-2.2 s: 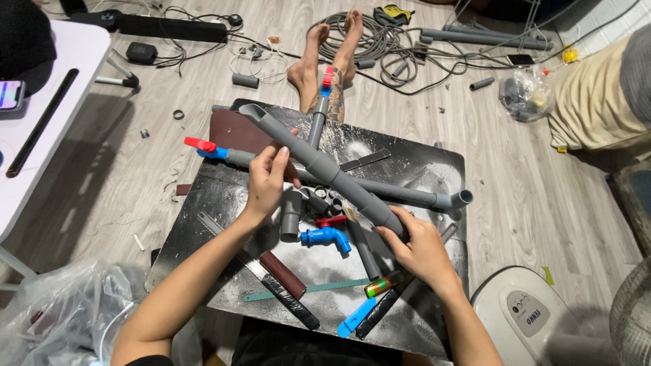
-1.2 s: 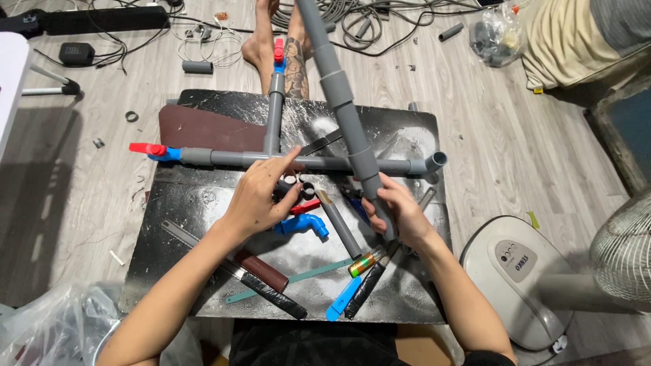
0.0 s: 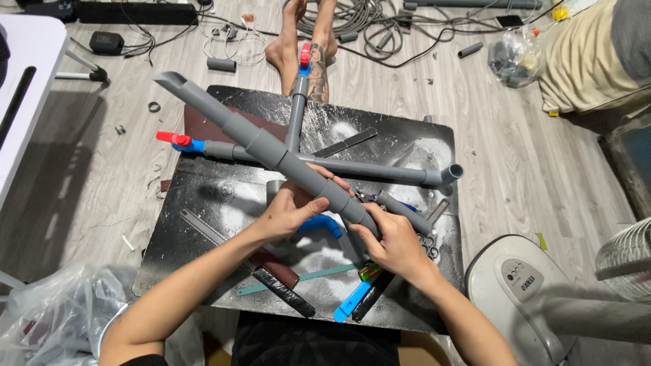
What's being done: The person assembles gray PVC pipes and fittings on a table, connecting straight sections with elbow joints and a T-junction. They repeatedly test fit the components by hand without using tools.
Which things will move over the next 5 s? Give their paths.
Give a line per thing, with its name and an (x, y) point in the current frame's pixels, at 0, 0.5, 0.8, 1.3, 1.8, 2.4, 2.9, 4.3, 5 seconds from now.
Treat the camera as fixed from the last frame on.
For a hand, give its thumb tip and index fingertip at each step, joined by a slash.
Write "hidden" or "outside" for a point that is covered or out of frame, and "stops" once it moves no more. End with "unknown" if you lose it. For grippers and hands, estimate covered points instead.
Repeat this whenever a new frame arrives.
long gray PVC pipe with stepped couplings: (279, 160) (262, 180) (264, 180) (270, 178) (269, 180) (260, 181) (261, 181) (414, 144) (585, 110)
left hand: (332, 198)/(335, 177) (291, 177)/(298, 179) (298, 186)/(282, 199) (309, 183)/(297, 199) (315, 189)/(309, 204) (300, 183)/(296, 200) (303, 182)/(301, 197) (316, 157)/(316, 148) (333, 181)/(344, 167)
right hand: (356, 225)/(354, 213) (346, 238)/(344, 226) (339, 250)/(332, 235) (338, 241)/(340, 241) (336, 241)/(339, 236) (341, 247)/(334, 233) (343, 243)/(337, 229) (453, 143)/(462, 123) (568, 94)/(633, 78)

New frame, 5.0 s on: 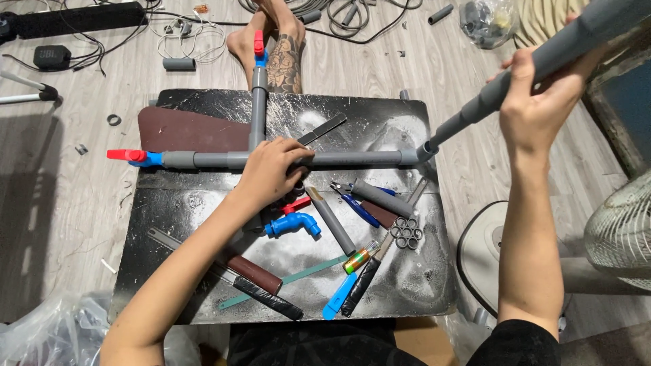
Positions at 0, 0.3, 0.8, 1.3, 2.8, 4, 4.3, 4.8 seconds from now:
long gray PVC pipe with stepped couplings: (544, 61) (523, 67) (516, 78) (520, 76) (506, 82) (484, 115) (529, 41) (426, 39)
right hand: (526, 47)/(589, 19) (486, 72)/(527, 41) (480, 103)/(454, 106) (484, 105)/(450, 113) (468, 112)/(438, 122) (444, 122)/(448, 135) (432, 116)/(438, 127) (404, 120)/(415, 143)

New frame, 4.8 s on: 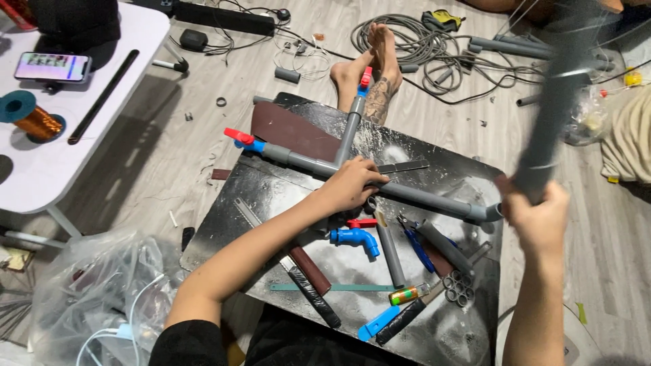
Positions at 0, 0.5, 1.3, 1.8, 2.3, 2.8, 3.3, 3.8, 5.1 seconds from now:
long gray PVC pipe with stepped couplings: (551, 117) (427, 177) (415, 182) (420, 182) (418, 184) (419, 184) (419, 183) (420, 184) (410, 191)
left hand: (376, 190)/(389, 179) (369, 190)/(391, 182) (395, 190)/(393, 189) (389, 193)/(405, 187) (393, 195)/(406, 191) (397, 193)/(409, 193) (389, 175)/(414, 177) (396, 178)/(410, 180) (401, 183)/(417, 179)
right hand: (503, 180)/(508, 204) (437, 220)/(449, 225) (431, 214)/(449, 208) (436, 217)/(451, 205) (435, 216)/(450, 205) (435, 216)/(452, 204) (436, 218)/(453, 203) (439, 220)/(455, 203) (440, 218)/(449, 206)

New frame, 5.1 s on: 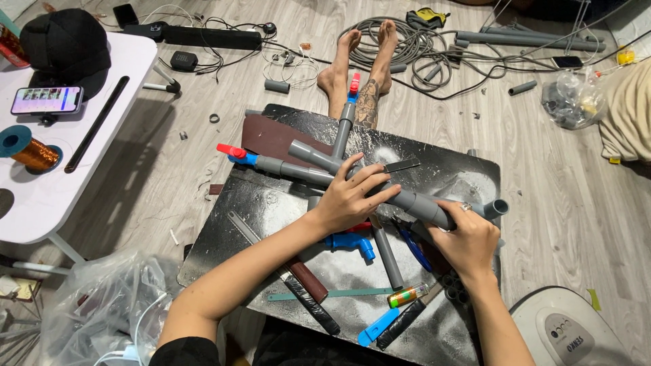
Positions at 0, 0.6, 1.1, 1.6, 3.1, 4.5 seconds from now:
long gray PVC pipe with stepped couplings: (397, 196) (390, 192) (395, 203) (386, 219) (379, 224) (395, 217)
left hand: (384, 190)/(400, 185) (382, 184)/(393, 171) (386, 195)/(391, 187) (388, 200)/(377, 210) (375, 208)/(372, 216) (389, 233)/(369, 199)
right hand: (431, 220)/(438, 207) (428, 221)/(438, 201) (425, 226)/(435, 205) (420, 239)/(416, 216) (407, 236)/(419, 226) (434, 236)/(431, 224)

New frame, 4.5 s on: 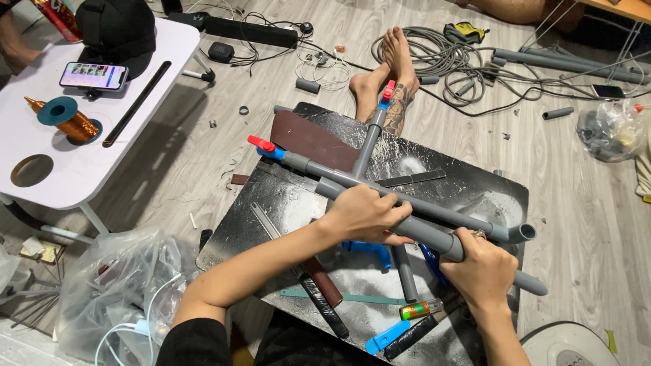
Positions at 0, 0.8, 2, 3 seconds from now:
long gray PVC pipe with stepped couplings: (419, 230) (415, 224) (383, 226) (386, 227)
left hand: (413, 245)/(395, 208) (399, 230)/(398, 199) (349, 228)/(361, 202) (362, 235)/(387, 216)
right hand: (457, 255)/(456, 241) (443, 253)/(451, 228) (423, 247)/(421, 224) (435, 245)/(423, 224)

